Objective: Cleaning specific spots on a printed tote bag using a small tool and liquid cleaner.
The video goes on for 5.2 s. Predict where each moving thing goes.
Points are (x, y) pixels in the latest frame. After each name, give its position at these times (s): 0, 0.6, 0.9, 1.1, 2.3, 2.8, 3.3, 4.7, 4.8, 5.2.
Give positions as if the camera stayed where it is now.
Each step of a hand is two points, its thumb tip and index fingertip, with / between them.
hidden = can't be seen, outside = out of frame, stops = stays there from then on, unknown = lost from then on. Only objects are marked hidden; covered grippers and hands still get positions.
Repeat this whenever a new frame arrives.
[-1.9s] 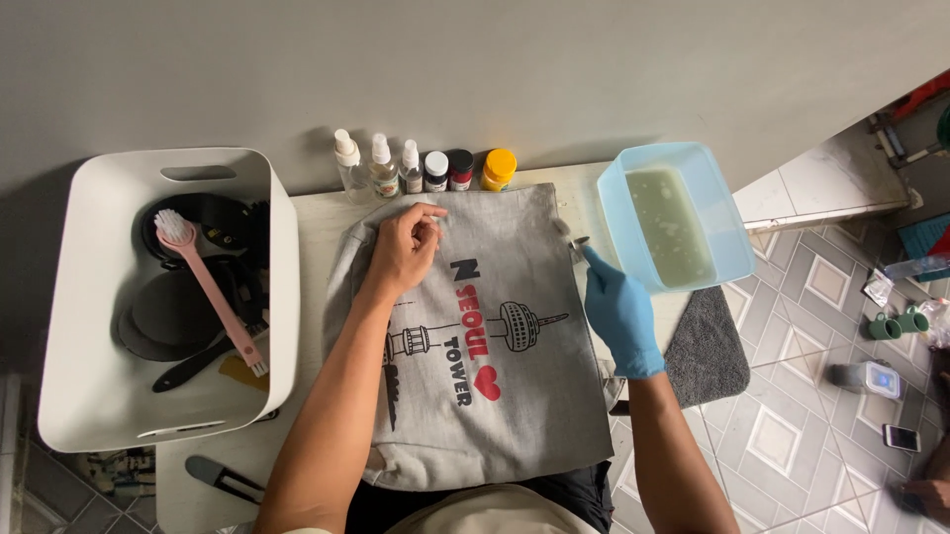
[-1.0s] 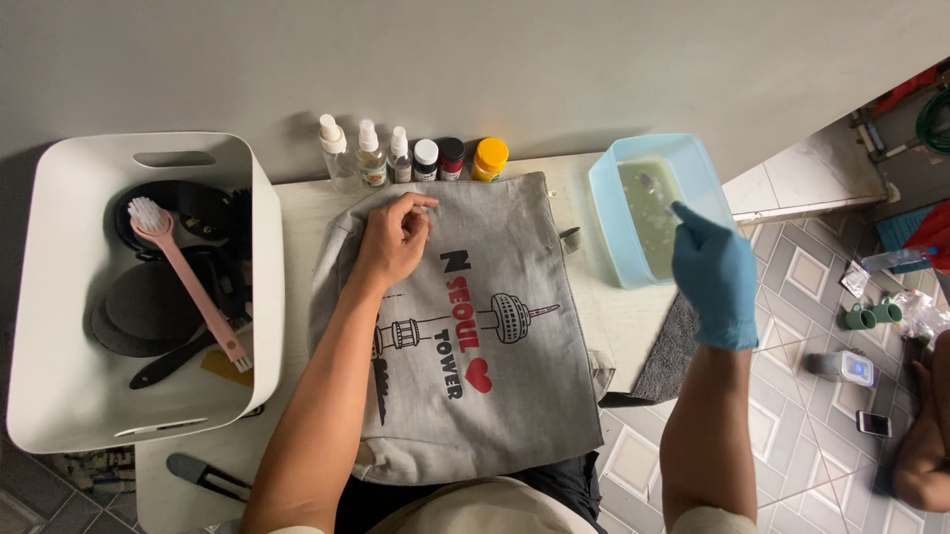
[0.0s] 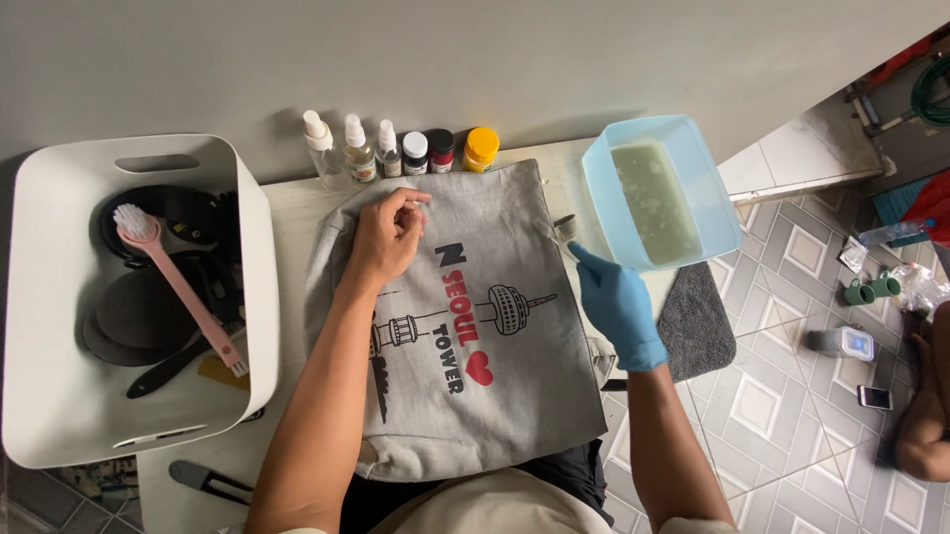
clear-handled toothbrush: (560, 237) (561, 233) (582, 286) (570, 245) (601, 340) (641, 296) (682, 224) (599, 309) (609, 333) (593, 311)
right hand: (578, 270)/(572, 247) (580, 268)/(574, 244) (606, 315)/(596, 291) (590, 279)/(583, 254) (642, 361)/(626, 341) (680, 323)/(666, 301) (710, 248)/(703, 223) (627, 321)/(619, 310) (638, 338)/(627, 331) (625, 323)/(617, 314)

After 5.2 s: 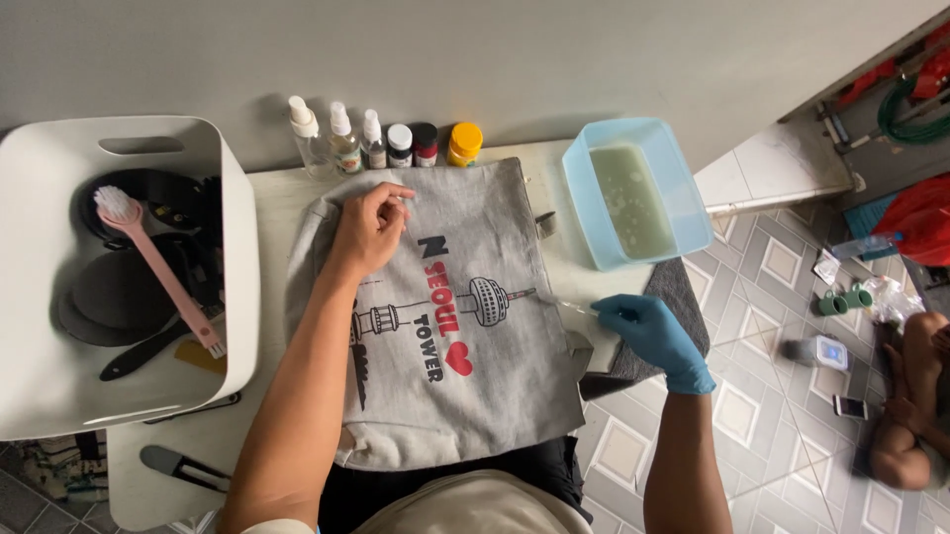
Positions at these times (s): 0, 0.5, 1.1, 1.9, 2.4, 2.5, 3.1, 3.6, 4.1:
clear-handled toothbrush: (574, 307) (569, 273) (560, 278) (588, 365) (595, 341) (594, 368) (599, 384) stops
right hand: (605, 319)/(598, 311) (598, 295)/(590, 284) (591, 301)/(581, 286) (618, 369)/(606, 355) (624, 356)/(614, 342) (625, 375)/(612, 359) (629, 389)/(616, 372) (633, 395)/(622, 376) (633, 387)/(620, 372)

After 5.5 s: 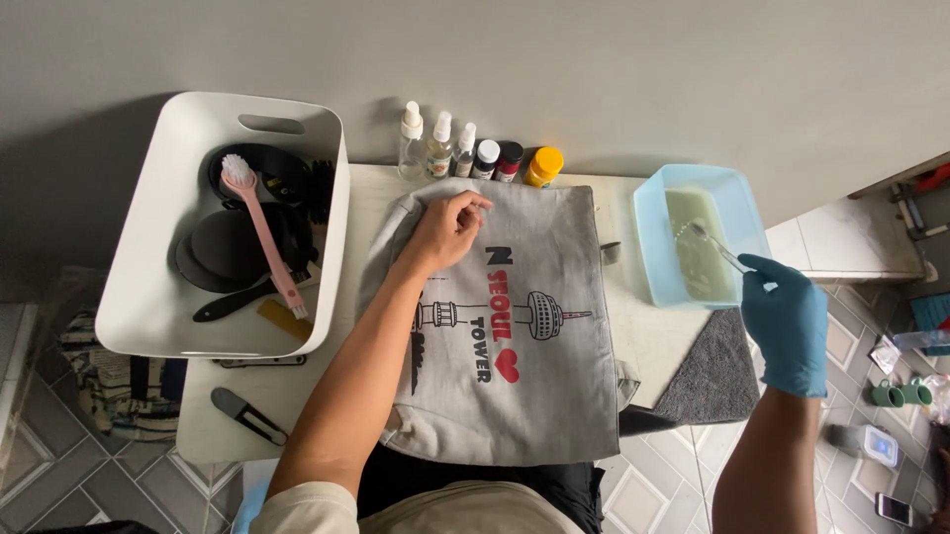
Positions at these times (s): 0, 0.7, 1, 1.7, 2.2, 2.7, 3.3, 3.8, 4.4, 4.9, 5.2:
clear-handled toothbrush: (724, 252) (593, 208) (604, 263) (607, 252) (613, 268) (608, 255) (591, 222) (592, 214) (581, 224) (591, 224) (576, 226)
right hand: (758, 281)/(748, 257) (610, 228)/(603, 209) (622, 293)/(614, 273) (621, 273)/(614, 251) (629, 300)/(625, 280) (621, 275)/(618, 259) (599, 253)/(595, 232) (599, 246)/(598, 222) (588, 249)/(584, 231) (593, 251)/(591, 230) (583, 252)/(581, 231)

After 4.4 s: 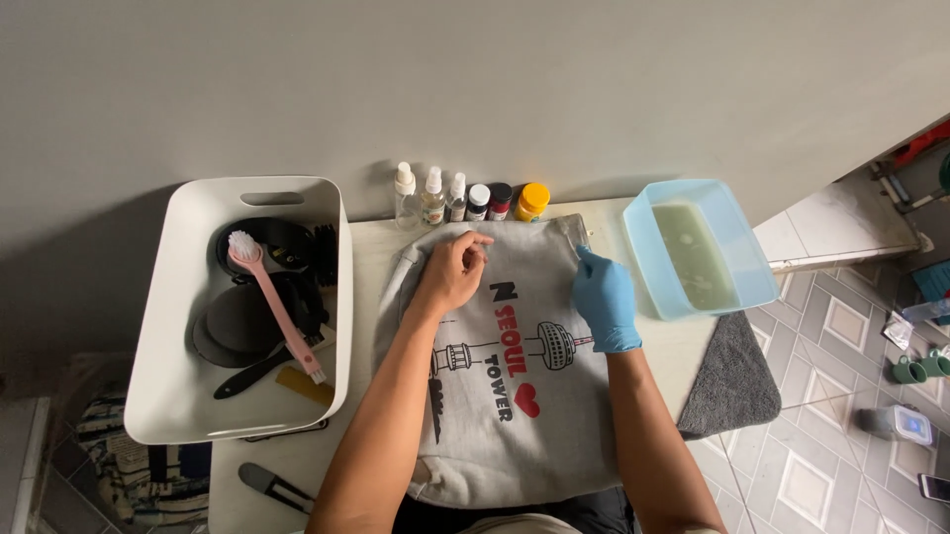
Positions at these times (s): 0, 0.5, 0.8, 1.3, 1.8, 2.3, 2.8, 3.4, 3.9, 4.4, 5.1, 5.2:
clear-handled toothbrush: (573, 245) (582, 243) (568, 247) (582, 249) (582, 244) (587, 244) (600, 270) (596, 263) (598, 266) (598, 252) (580, 245) (580, 245)
right hand: (582, 267)/(577, 250) (588, 269)/(583, 249) (579, 271)/(574, 251) (587, 278)/(585, 257) (589, 272)/(586, 252) (600, 271)/(596, 250) (616, 289)/(609, 269) (612, 289)/(605, 266) (613, 288)/(605, 269) (611, 276)/(605, 254) (582, 272)/(578, 254) (584, 272)/(581, 250)

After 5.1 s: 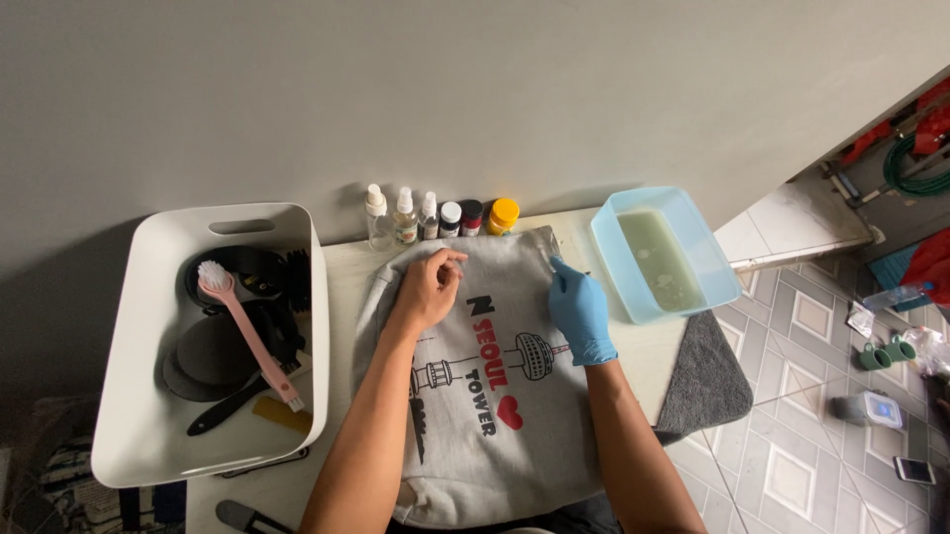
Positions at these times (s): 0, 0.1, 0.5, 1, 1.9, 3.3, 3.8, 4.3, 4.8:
clear-handled toothbrush: (552, 254) (552, 253) (532, 256) (519, 263) (545, 258) (534, 277) (642, 253) (539, 275) (544, 285)
right hand: (556, 280)/(551, 262) (558, 280)/(554, 258) (546, 280)/(541, 264) (534, 288)/(529, 270) (552, 285)/(550, 267) (546, 303)/(545, 291) (653, 263)/(649, 252) (553, 304)/(547, 287) (554, 313)/(549, 296)

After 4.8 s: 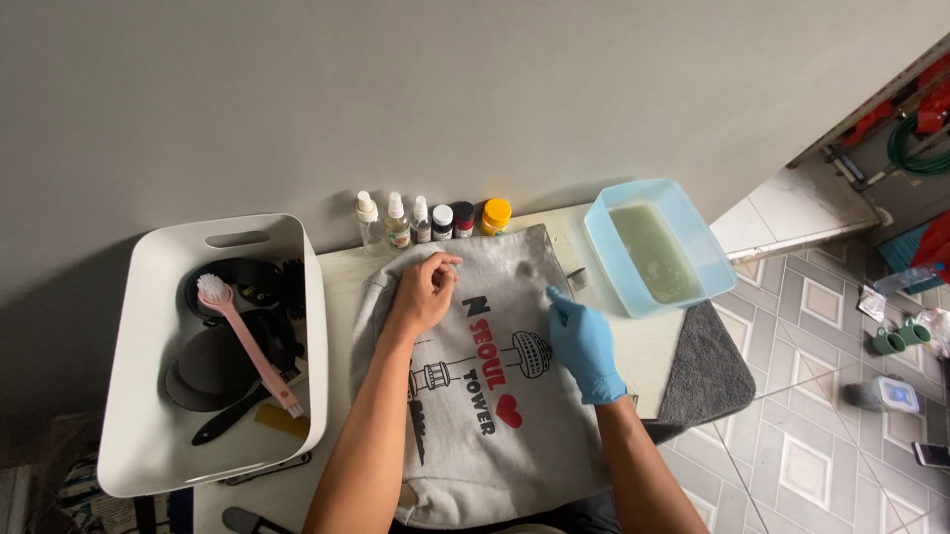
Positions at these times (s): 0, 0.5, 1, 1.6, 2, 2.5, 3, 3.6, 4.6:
clear-handled toothbrush: (540, 283) (551, 284) (562, 279) (530, 299) (551, 274) (548, 256) (545, 250) (547, 250) (538, 259)
right hand: (551, 311)/(546, 294) (559, 311)/(556, 294) (568, 306)/(565, 287) (549, 327)/(541, 308) (555, 301)/(554, 279) (552, 282)/(549, 264) (551, 276)/(549, 257) (553, 277)/(550, 257) (549, 280)/(545, 265)

